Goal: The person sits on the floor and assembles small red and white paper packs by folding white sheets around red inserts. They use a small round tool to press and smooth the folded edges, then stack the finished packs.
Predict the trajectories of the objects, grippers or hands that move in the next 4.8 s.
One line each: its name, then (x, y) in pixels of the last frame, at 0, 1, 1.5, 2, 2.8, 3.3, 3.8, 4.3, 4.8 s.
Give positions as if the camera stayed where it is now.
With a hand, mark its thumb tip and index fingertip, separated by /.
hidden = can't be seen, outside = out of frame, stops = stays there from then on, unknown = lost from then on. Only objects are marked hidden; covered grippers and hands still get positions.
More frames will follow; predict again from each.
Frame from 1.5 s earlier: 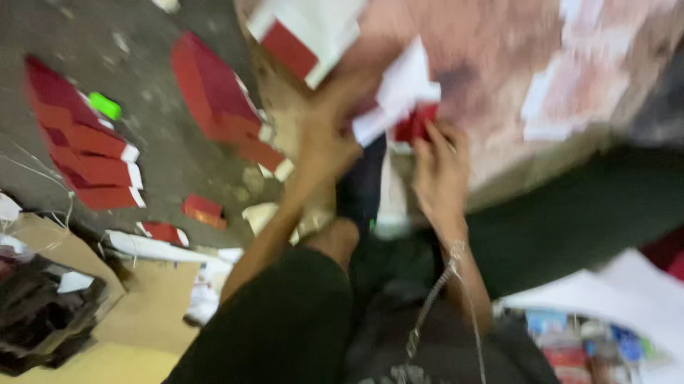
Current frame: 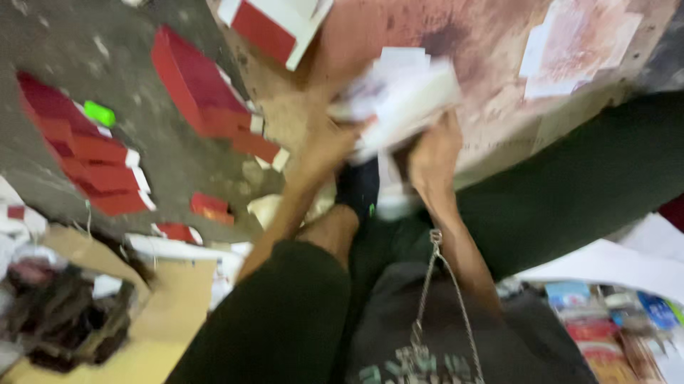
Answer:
stack of white and red carton blanks: (395, 105) (392, 111) (377, 70) (347, 78) (384, 79) (377, 93) (383, 86) (380, 88) (377, 75)
left hand: (373, 119)/(368, 97) (369, 110)/(368, 104) (366, 85)/(354, 56) (323, 99)/(318, 62) (359, 100)/(354, 83) (354, 109)/(353, 85) (360, 93)/(350, 68) (352, 83)/(339, 54) (362, 92)/(348, 65)
right hand: (420, 143)/(421, 127) (413, 125)/(415, 113) (414, 103)/(421, 81) (466, 133)/(473, 110) (413, 123)/(413, 106) (408, 122)/(415, 104) (405, 102)/(414, 90) (403, 89)/(409, 65) (397, 102)/(405, 80)

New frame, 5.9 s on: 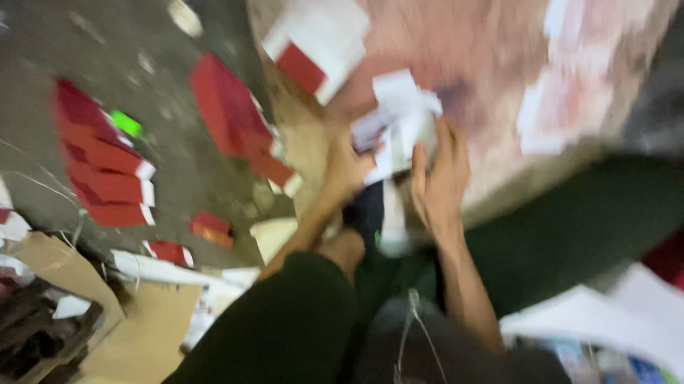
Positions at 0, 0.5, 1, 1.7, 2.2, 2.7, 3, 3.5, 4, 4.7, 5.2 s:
stack of white and red carton blanks: (395, 139) (395, 127) (388, 120) (390, 113) (383, 113) (369, 132) (377, 100) (377, 93) (388, 104) (381, 97) (377, 92)
left hand: (372, 132)/(373, 121) (377, 125)/(369, 102) (365, 120)/(352, 102) (374, 113)/(361, 88) (367, 117)/(349, 84) (360, 123)/(356, 105) (374, 122)/(367, 115) (362, 132)/(354, 116) (372, 118)/(360, 99) (373, 114)/(366, 105) (364, 125)/(354, 114)
right hand: (413, 144)/(427, 126) (408, 138)/(416, 126) (401, 132)/(412, 111) (404, 134)/(414, 115) (402, 131)/(415, 109) (407, 172)/(412, 160) (411, 146)/(418, 131) (408, 146)/(416, 128) (412, 152)/(420, 131) (407, 149)/(417, 133) (404, 154)/(414, 136)

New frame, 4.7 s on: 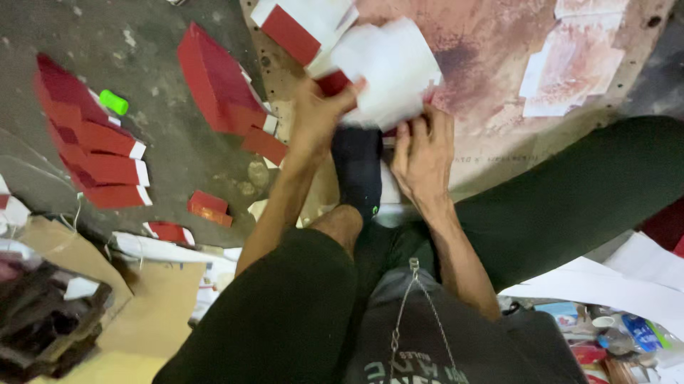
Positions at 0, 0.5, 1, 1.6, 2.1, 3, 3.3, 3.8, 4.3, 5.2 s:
stack of white and red carton blanks: (381, 73) (376, 67) (376, 55) (377, 108) (345, 68) (343, 66) (403, 109) (364, 76) (391, 101) (395, 108)
left hand: (371, 91)/(364, 80) (362, 102)/(353, 91) (371, 88)/(360, 71) (377, 105)/(368, 91) (353, 89)/(351, 73) (328, 85)/(323, 71) (375, 109)/(366, 93) (368, 97)/(358, 81) (362, 100)/(345, 89) (373, 97)/(361, 87)
right hand: (407, 127)/(417, 110) (403, 132)/(414, 113) (404, 127)/(415, 104) (421, 115)/(423, 109) (397, 136)/(412, 112) (399, 126)/(407, 109) (420, 128)/(426, 111) (399, 132)/(411, 109) (425, 108)/(436, 97) (404, 131)/(414, 107)

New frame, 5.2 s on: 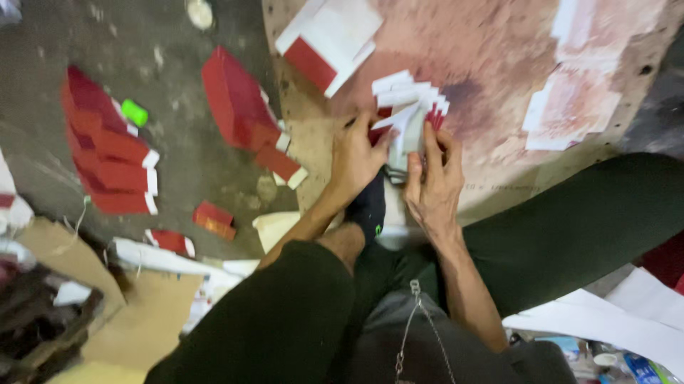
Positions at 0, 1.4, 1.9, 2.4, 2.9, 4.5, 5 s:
stack of white and red carton blanks: (329, 42) (329, 42) (329, 42) (315, 31) (356, 89) (370, 121) (366, 107)
left hand: (379, 117)/(368, 107) (389, 118)/(402, 86) (408, 142)/(404, 94) (327, 66)/(313, 47) (360, 104)/(359, 87) (347, 132)/(342, 110) (361, 133)/(361, 104)
right hand: (409, 150)/(418, 128) (426, 142)/(418, 104) (436, 92)/(447, 73) (342, 37)/(370, 14) (397, 111)/(397, 96) (463, 172)/(470, 154) (410, 150)/(414, 129)

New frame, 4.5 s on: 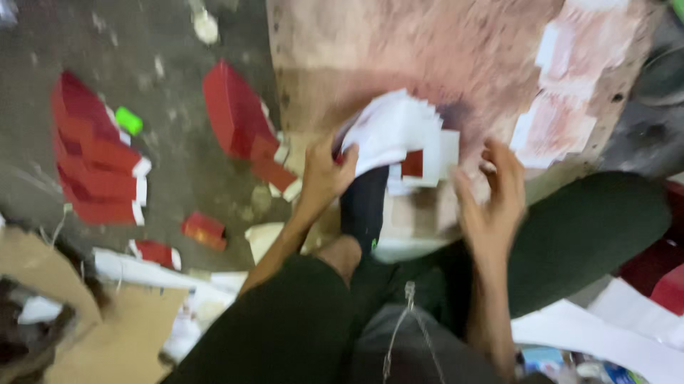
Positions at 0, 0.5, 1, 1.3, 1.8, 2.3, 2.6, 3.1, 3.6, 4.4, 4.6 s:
stack of white and red carton blanks: (381, 130) (377, 117) (377, 103) (393, 125) (388, 141) (393, 155) (388, 142) (376, 116) (371, 104) (340, 119) (371, 121)
left hand: (355, 140)/(351, 119) (369, 142)/(370, 114) (370, 149)/(367, 125) (369, 145)/(370, 128) (368, 153)/(361, 140) (374, 146)/(369, 122) (372, 140)/(367, 121) (371, 134)/(364, 121) (370, 137)/(362, 128) (337, 139)/(341, 133) (345, 139)/(344, 126)
right hand: (469, 183)/(476, 167) (415, 160)/(420, 141) (414, 150)/(417, 136) (415, 159)/(421, 140) (411, 162)/(418, 148) (412, 164)/(428, 144) (408, 157)/(418, 138) (402, 152)/(412, 133) (400, 154)/(414, 132) (383, 170)/(410, 142) (411, 154)/(426, 129)

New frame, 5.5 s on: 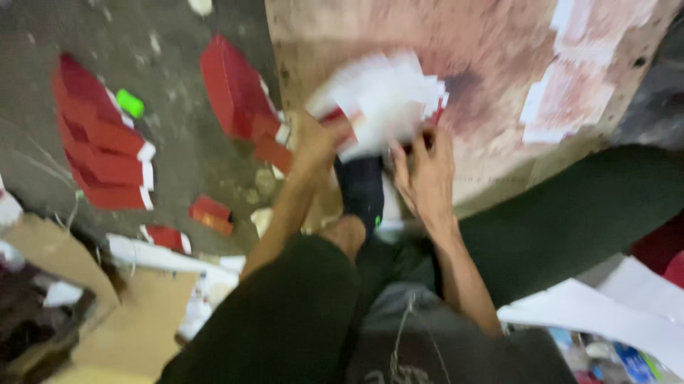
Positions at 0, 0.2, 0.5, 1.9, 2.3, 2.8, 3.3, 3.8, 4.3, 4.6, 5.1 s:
stack of white and red carton blanks: (368, 105) (360, 99) (371, 110) (377, 123) (381, 132) (388, 126) (383, 135) (346, 114) (359, 100) (390, 127) (367, 97)
left hand: (359, 120)/(350, 100) (340, 123)/(325, 106) (355, 132)/(354, 114) (364, 129)/(348, 107) (369, 120)/(358, 100) (370, 120)/(359, 104) (377, 118)/(366, 90) (351, 122)/(348, 100) (348, 118)/(341, 106) (375, 133)/(366, 120) (376, 133)/(365, 113)
right hand: (399, 157)/(409, 141) (427, 232)/(420, 206) (401, 164)/(407, 151) (403, 147)/(416, 125) (403, 156)/(410, 133) (407, 152)/(417, 129) (404, 157)/(414, 136) (397, 162)/(410, 144) (389, 161)/(405, 149) (429, 139)/(436, 137) (398, 158)/(412, 138)

